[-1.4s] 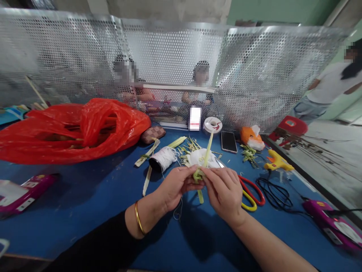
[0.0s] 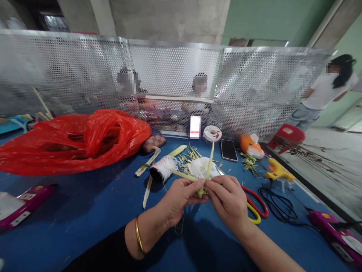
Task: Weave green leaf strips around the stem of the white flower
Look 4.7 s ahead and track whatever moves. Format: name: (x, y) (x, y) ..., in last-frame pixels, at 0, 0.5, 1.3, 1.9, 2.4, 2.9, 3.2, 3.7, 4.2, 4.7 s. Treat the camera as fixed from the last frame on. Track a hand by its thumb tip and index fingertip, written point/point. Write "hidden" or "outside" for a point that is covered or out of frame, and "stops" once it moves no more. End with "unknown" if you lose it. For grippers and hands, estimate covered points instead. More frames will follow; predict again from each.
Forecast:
woven green leaf strips: (202, 188) (201, 186) (202, 188) (207, 191) (208, 192) (207, 190) (207, 191) (203, 191) (208, 188) (207, 188)
left hand: (207, 179)/(209, 186) (203, 178)/(207, 183) (204, 179)/(209, 183) (207, 183)/(214, 190) (207, 185)/(210, 186) (199, 177)/(201, 180) (198, 176)/(200, 179) (197, 176)/(200, 178) (206, 184)/(207, 189) (206, 182)/(206, 197)
right hand: (210, 186)/(203, 185) (211, 184)/(209, 185) (213, 178)/(211, 178) (215, 176)/(212, 185) (212, 177)/(212, 188) (217, 175)/(219, 192) (219, 175)/(213, 183) (208, 180)/(207, 188) (210, 181)/(211, 186) (210, 182)/(208, 188)

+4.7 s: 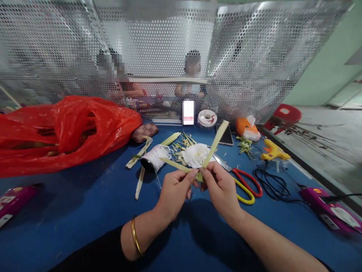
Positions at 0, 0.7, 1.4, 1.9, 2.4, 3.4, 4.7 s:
woven green leaf strips: (199, 176) (201, 178) (201, 178) (201, 177) (199, 179) (192, 176) (193, 175)
left hand: (198, 170)/(198, 185) (197, 171)/(201, 172) (196, 170)/(198, 181) (195, 169)/(197, 180) (205, 176)/(204, 189) (202, 173)/(196, 179) (195, 168)/(196, 177)
right hand: (202, 170)/(201, 176) (210, 164)/(210, 175) (206, 172)/(205, 181) (204, 169)/(204, 178) (202, 172)/(198, 179) (203, 174)/(206, 182) (209, 164)/(209, 176)

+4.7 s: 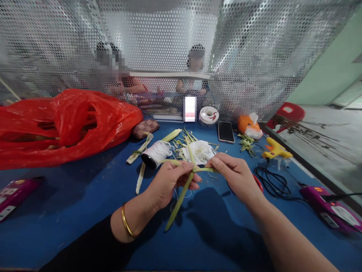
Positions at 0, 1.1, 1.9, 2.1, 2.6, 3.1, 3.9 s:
woven green leaf strips: (193, 171) (202, 181) (195, 167) (195, 168) (195, 169) (191, 167) (201, 178)
left hand: (197, 164)/(197, 173) (209, 183)/(203, 187) (201, 167)/(202, 164) (202, 168)/(199, 165) (202, 170)/(200, 167) (202, 169)/(196, 167) (210, 182)/(202, 184)
right hand: (211, 160)/(210, 172) (204, 169)/(209, 176) (192, 178)/(195, 186) (192, 179)/(193, 184) (193, 179)/(195, 189) (202, 169)/(201, 172) (203, 167)/(203, 170)

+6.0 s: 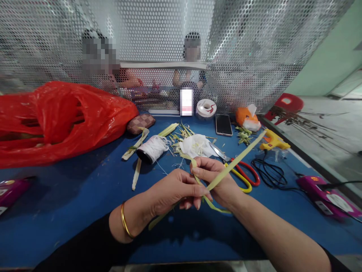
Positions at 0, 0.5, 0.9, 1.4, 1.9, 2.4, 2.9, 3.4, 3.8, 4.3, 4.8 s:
woven green leaf strips: (205, 190) (198, 173) (193, 161) (190, 164) (188, 152) (185, 138) (189, 143) (193, 153) (195, 154) (188, 140) (181, 135)
left hand: (210, 189)/(211, 201) (201, 166)/(204, 179) (194, 160)/(193, 168) (193, 163)/(192, 163) (194, 151)/(189, 155) (187, 131)/(188, 143) (194, 144)/(190, 148) (199, 150)/(199, 158) (200, 156)/(198, 163) (186, 129)/(192, 143) (184, 131)/(185, 135)
right hand: (192, 170)/(196, 174) (198, 156)/(193, 162) (196, 161)/(196, 167) (192, 173)/(198, 186) (191, 161)/(192, 172) (189, 127)/(190, 136) (191, 132)/(194, 142) (186, 141)/(187, 144) (183, 140)/(189, 144) (190, 127)/(188, 139) (186, 137)/(190, 147)

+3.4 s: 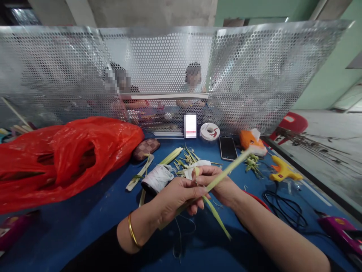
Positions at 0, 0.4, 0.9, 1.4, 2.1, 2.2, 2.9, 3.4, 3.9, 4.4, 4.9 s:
woven green leaf strips: (203, 193) (204, 195) (197, 177) (189, 171) (197, 169) (198, 171) (202, 169) (213, 158) (226, 149) (203, 177) (196, 170)
left hand: (208, 190)/(209, 198) (210, 197)/(207, 204) (194, 167)/(201, 180) (192, 168)/(193, 170) (198, 173)/(199, 176) (195, 168)/(196, 170) (169, 150)/(170, 147) (184, 159)/(186, 162) (189, 165)/(191, 171) (203, 182)/(203, 173) (196, 171)/(198, 165)
right hand: (195, 180)/(196, 181) (192, 179)/(198, 182) (198, 163)/(196, 174) (195, 174)/(198, 184) (197, 168)/(198, 176) (199, 167)/(200, 175) (202, 161)/(203, 172) (215, 151)/(212, 156) (229, 142)/(227, 148) (201, 170)/(202, 178) (204, 172)/(202, 174)

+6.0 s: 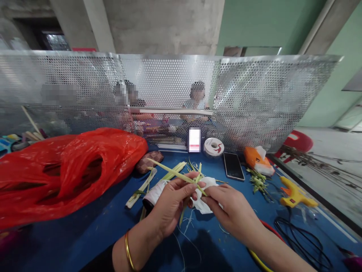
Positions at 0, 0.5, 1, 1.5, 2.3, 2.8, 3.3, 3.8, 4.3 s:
woven green leaf strips: (196, 185) (194, 188) (197, 195) (197, 191) (191, 185) (194, 189) (192, 187) (195, 188) (204, 202)
left hand: (199, 184)/(197, 175) (201, 183)/(196, 178) (205, 190)/(194, 188) (203, 189)/(200, 189) (193, 181)/(196, 182) (194, 185)/(199, 188) (191, 181)/(195, 183) (195, 183)/(198, 187) (213, 199)/(215, 207)
right hand: (205, 197)/(210, 208) (202, 199)/(209, 211) (204, 186)/(207, 194) (204, 188)/(203, 194) (210, 184)/(207, 187) (208, 185)/(209, 193) (215, 177)/(206, 184) (206, 188)/(208, 195) (205, 186)/(207, 190)

